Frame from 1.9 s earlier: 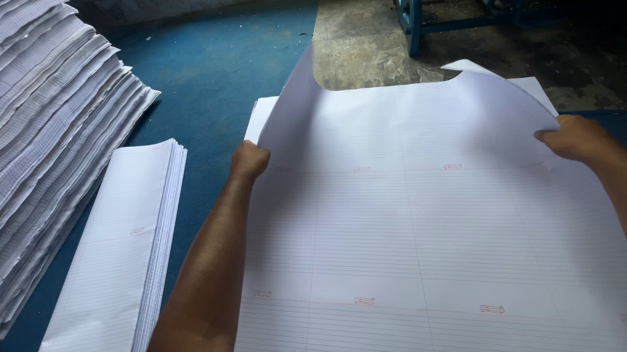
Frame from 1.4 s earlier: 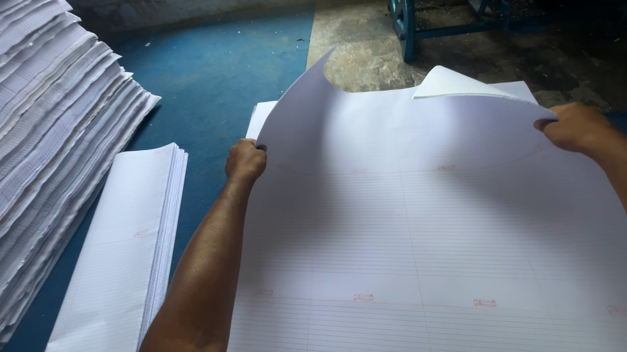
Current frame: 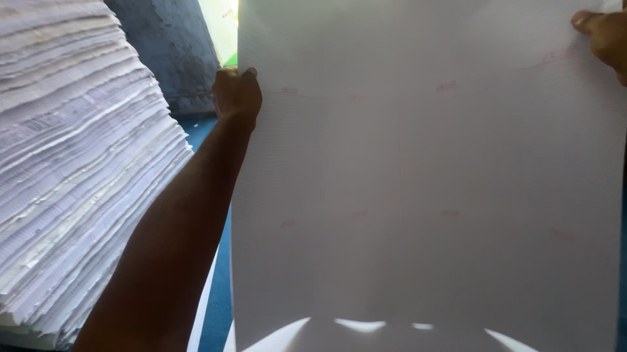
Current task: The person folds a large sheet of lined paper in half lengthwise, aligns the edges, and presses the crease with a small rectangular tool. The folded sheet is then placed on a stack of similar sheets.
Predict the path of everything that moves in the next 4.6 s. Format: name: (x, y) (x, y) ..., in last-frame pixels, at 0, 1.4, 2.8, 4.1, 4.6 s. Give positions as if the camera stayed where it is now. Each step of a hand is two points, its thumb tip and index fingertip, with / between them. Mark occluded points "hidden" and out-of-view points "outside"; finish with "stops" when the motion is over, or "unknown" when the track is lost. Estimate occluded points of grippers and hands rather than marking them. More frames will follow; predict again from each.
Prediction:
large sheet of lined paper: (416, 161) (420, 137) (417, 251) (420, 259) (419, 257)
left hand: (253, 69)/(257, 79) (260, 59)/(259, 68) (305, 167)/(299, 170) (274, 233)/(272, 231) (262, 271)/(260, 273)
right hand: (567, 37)/(583, 40) (626, 8)/outside (517, 157)/(534, 160) (562, 243)/(564, 252) (580, 259)/(585, 269)

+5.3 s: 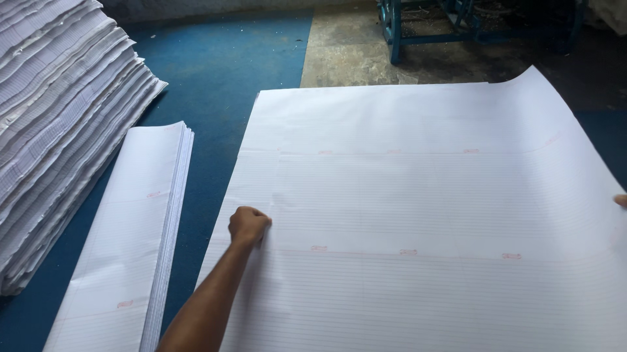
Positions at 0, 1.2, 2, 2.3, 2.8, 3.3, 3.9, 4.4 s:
large sheet of lined paper: (451, 210) (434, 212) (401, 209) (402, 209) (393, 214) (382, 218) stops
left hand: (269, 221)/(267, 222) (301, 213)/(303, 212) (324, 215)/(318, 214) (322, 212)/(316, 212) (305, 209)/(304, 206) (291, 211)/(287, 208) stops
right hand: (565, 198)/(574, 208) (360, 232)/(364, 237) (318, 230)/(323, 242) (326, 246)/(328, 235) (445, 232)/(475, 205) (442, 244)/(465, 214) (438, 246)/(463, 215) (447, 228)/(459, 214)

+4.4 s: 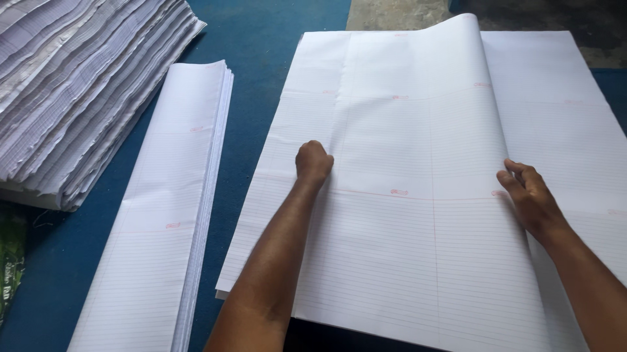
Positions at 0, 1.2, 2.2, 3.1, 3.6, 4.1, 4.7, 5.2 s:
large sheet of lined paper: (421, 164) (422, 165) (416, 162) (418, 164) (405, 169) (404, 159) stops
left hand: (328, 158)/(323, 158) (325, 159)/(318, 152) (323, 155)/(322, 142) (347, 160)/(333, 155) (341, 174)/(360, 141) (381, 179)/(356, 153) stops
right hand: (498, 174)/(510, 163) (498, 170)/(512, 153) (485, 175)/(507, 152) (487, 177)/(508, 157) (475, 180)/(492, 159) (604, 215)/(607, 210) outside outside

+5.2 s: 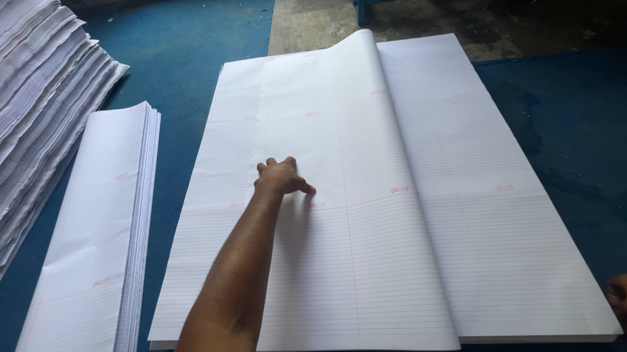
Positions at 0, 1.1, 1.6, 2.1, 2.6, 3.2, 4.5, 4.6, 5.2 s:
small dark rectangular creasing tool: hidden hidden (588, 176) (444, 151) (392, 166) (405, 175) (403, 135) (401, 133) (398, 118)
left hand: (316, 192)/(292, 169) (317, 193)/(294, 171) (317, 193)/(291, 157) (319, 191)/(304, 160) (325, 186)/(303, 156) (323, 187)/(303, 150) (320, 188)/(302, 144) (320, 188)/(302, 145) (323, 171)/(307, 130)
right hand: (583, 277)/(578, 276) (583, 241)/(585, 236) (574, 177)/(579, 170) (450, 155)/(440, 135) (394, 175)/(383, 159) (402, 184)/(394, 167) (402, 144)/(396, 130) (400, 142)/(395, 128) (396, 127)/(391, 113)

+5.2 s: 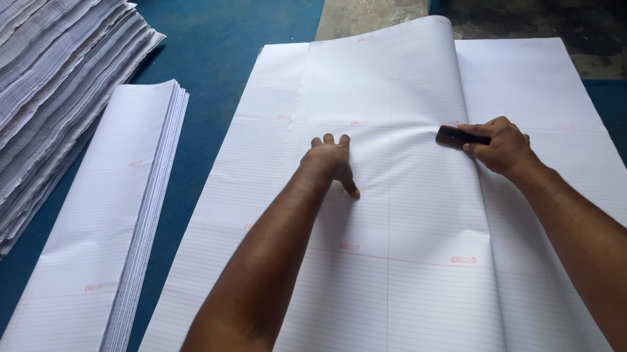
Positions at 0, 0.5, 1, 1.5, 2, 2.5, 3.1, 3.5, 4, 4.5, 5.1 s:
small dark rectangular creasing tool: (467, 139) (468, 122) (469, 109) (462, 102) (461, 92) (461, 83) (459, 64) (462, 55) (465, 50) (460, 72) (464, 103)
left hand: (360, 197)/(347, 139) (362, 195)/(355, 137) (365, 197)/(363, 129) (361, 196)/(361, 130) (359, 199)/(360, 131) (357, 198)/(360, 131) (354, 197)/(360, 130) (354, 196)/(361, 129) (353, 196)/(360, 129) (356, 194)/(362, 125) (359, 197)/(362, 132)
right hand: (463, 150)/(458, 130) (464, 133)/(461, 114) (465, 119)/(462, 101) (459, 110)/(458, 94) (459, 102)/(459, 87) (458, 92)/(459, 77) (456, 73)/(462, 56) (457, 64)/(467, 48) (458, 59)/(470, 43) (457, 80)/(459, 64) (459, 112)/(456, 97)

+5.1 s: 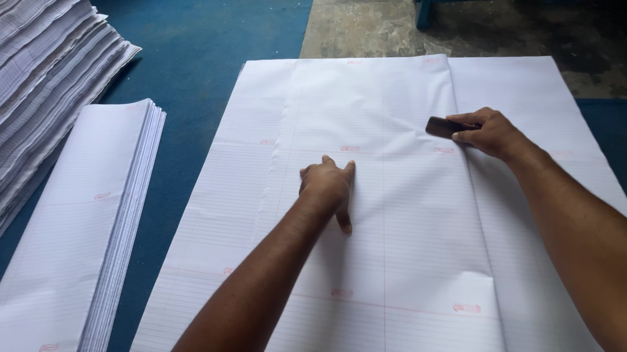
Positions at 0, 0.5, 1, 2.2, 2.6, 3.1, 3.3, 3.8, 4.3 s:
large sheet of lined paper: (375, 220) (374, 216) (374, 215) (369, 241) (370, 238) (369, 241) stops
small dark rectangular creasing tool: (457, 130) (461, 156) (466, 185) (482, 258) (493, 289) (500, 349) outside outside (505, 326)
left hand: (349, 236)/(350, 161) (347, 232)/(355, 184) (347, 231)/(353, 186) (356, 283)/(327, 217) (357, 282)/(327, 230) (355, 277)/(322, 228) (356, 278)/(321, 234) (344, 321)/(321, 265) outside/(321, 288)
right hand: (452, 139)/(448, 123) (457, 166)/(451, 146) (461, 195)/(455, 176) (478, 272)/(466, 245) (488, 304)/(474, 273) outside/(477, 328) outside/(479, 335) outside/(483, 340) (501, 346)/(495, 309)

